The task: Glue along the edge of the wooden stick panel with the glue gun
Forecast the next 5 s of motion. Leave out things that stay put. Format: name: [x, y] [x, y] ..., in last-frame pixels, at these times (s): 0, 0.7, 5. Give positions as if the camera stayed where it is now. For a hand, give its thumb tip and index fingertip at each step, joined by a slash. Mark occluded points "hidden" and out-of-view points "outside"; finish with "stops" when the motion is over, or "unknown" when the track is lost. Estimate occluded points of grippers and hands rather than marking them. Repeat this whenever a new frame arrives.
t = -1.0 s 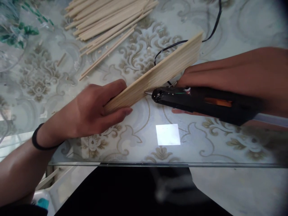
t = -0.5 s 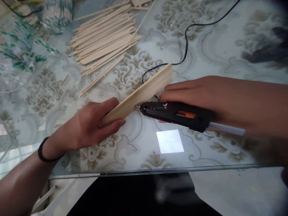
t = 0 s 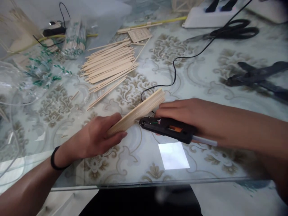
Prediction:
black hot glue gun: [169, 128] [168, 128] [175, 128]
right hand: [165, 126]/[157, 123] [164, 127]/[156, 124] [170, 130]/[163, 126]

